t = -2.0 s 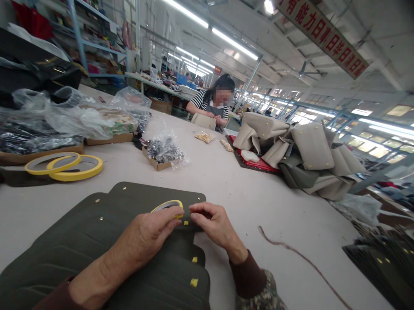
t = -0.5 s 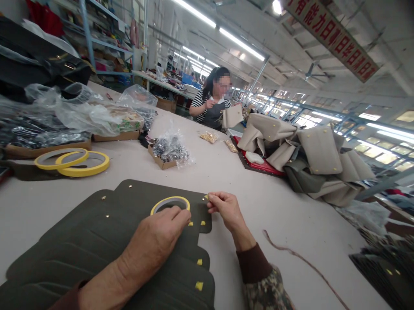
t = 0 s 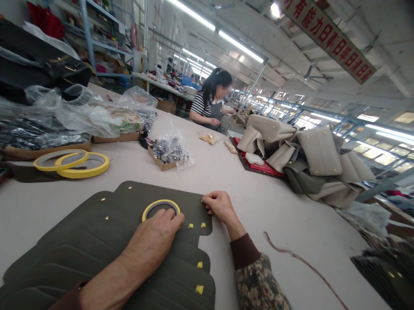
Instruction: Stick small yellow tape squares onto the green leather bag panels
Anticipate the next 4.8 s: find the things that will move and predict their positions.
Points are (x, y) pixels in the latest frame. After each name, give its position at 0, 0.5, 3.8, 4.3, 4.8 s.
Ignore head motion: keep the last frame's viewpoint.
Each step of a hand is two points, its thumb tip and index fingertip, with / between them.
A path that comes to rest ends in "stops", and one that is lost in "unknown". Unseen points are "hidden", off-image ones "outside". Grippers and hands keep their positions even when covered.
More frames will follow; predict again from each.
yellow tape roll: (161, 214) (159, 215) outside stops
stack of green leather panels: (120, 245) (120, 245) outside outside hidden
right hand: (204, 200)/(203, 202) (207, 199)/(206, 202) outside outside/(216, 280) unknown

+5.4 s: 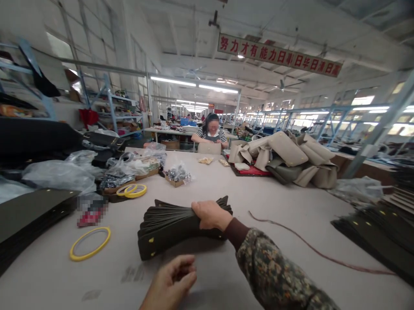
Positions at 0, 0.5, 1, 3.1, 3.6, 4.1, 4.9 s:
yellow tape roll: (91, 243) (91, 243) (91, 243) (98, 238) (111, 238) (195, 264) (194, 270)
stack of green leather panels: (181, 226) (188, 214) (187, 205) (181, 238) stops
left hand: (194, 261)/(193, 254) (187, 222)/(191, 207) (186, 217)/(194, 191) (99, 257)/(103, 247) (104, 247)/(107, 251) (181, 297)/(186, 285) (204, 290)/(207, 288)
right hand: (203, 222)/(196, 211) (213, 227)/(216, 191) (215, 213)/(223, 192) (232, 238)/(234, 230) (235, 231)/(238, 222) (186, 291)/(182, 289) (214, 284)/(204, 272)

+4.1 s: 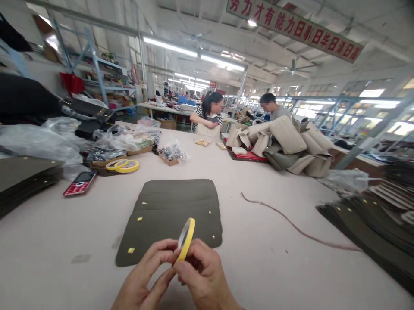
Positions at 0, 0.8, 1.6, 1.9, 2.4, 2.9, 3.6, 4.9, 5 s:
yellow tape roll: (185, 240) (184, 244) (183, 232) (192, 225) (189, 230) (188, 230) (190, 222) (189, 230) (188, 230)
small yellow tape square: hidden hidden hidden (211, 221) (210, 232) (209, 230) (202, 240) stops
left hand: (169, 271)/(175, 259) (193, 265)/(196, 263) (198, 241)/(202, 242) (204, 234)/(207, 241) (197, 245)/(202, 248) (196, 243)/(202, 249) (199, 233)/(205, 215) (197, 246)/(202, 250) (198, 246)/(202, 250)
right hand: (174, 267)/(171, 264) (203, 260)/(194, 249) (211, 244)/(206, 247) (213, 227)/(215, 231) (215, 238)/(213, 242) (217, 235)/(216, 239) (213, 234)/(208, 230) (211, 225)/(207, 229) (211, 225)/(208, 224)

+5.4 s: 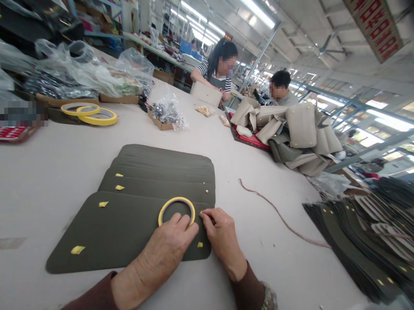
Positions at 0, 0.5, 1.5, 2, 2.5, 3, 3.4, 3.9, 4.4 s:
yellow tape roll: (177, 215) (177, 212) (185, 209) (175, 208) (175, 207) (172, 204) (181, 210) (184, 212) (184, 203)
small yellow tape square: (201, 213) (200, 249) stops
small yellow tape square: hidden hidden (212, 211) (207, 219) (205, 219) (204, 217) (206, 230) stops
left hand: (185, 233)/(190, 236) (189, 225)/(196, 217) (196, 222)/(196, 227) (187, 223)/(188, 227) (186, 222)/(188, 226) (184, 217)/(187, 221) (192, 222)/(201, 205) (195, 225)/(199, 218) (194, 218)/(196, 225)
right hand: (205, 215)/(201, 217) (205, 221)/(201, 219) (210, 213)/(210, 216) (208, 219)/(209, 222) (209, 218)/(207, 215) (206, 219)/(203, 223) (205, 225)/(203, 219) (208, 224)/(200, 228) (211, 204)/(210, 206)

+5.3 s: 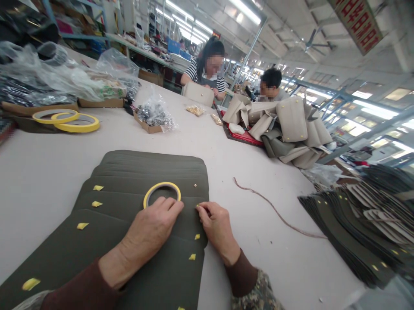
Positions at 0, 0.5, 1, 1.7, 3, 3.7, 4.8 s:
yellow tape roll: (162, 198) (158, 191) (173, 209) (161, 200) (163, 207) (168, 205) (157, 190)
left hand: (173, 211)/(177, 214) (171, 204)/(178, 199) (183, 224)/(190, 216) (172, 213)/(175, 217) (175, 219)/(183, 211) (180, 216)/(181, 223) (170, 205)/(174, 206)
right hand: (200, 207)/(196, 210) (198, 222)/(195, 225) (197, 223)/(188, 226) (200, 210)/(198, 213) (194, 224)/(192, 227) (192, 217)/(189, 220) (199, 200)/(197, 201)

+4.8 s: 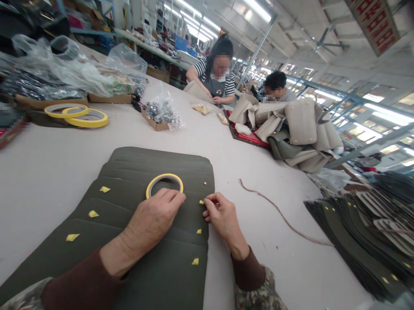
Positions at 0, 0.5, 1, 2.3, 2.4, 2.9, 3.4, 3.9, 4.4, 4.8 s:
yellow tape roll: (164, 189) (162, 184) (161, 181) (180, 198) (180, 196) (179, 196) (177, 191) (186, 199) (187, 193) (174, 196)
stack of green leather panels: (129, 228) (129, 228) (130, 230) (134, 226) (134, 226) (134, 226) (133, 223) (136, 220) stops
small yellow tape square: hidden hidden hidden (207, 209) (206, 209) (206, 210) (205, 214) (205, 218) (204, 224) (204, 224)
left hand: (177, 205)/(180, 206) (173, 197)/(177, 200) (171, 197)/(177, 198) (189, 213)/(192, 216) (188, 215)/(191, 217) (189, 214)/(190, 216) (184, 207)/(192, 207) (196, 214)/(201, 203) (197, 206)/(197, 211) (182, 212)/(186, 217)
right hand: (205, 201)/(204, 202) (200, 207)/(198, 210) (201, 221)/(198, 221) (210, 207)/(207, 210) (209, 209)/(206, 213) (210, 208)/(210, 209) (204, 217)/(202, 221) (205, 212)/(198, 214) (207, 199)/(207, 203) (205, 199)/(205, 203)

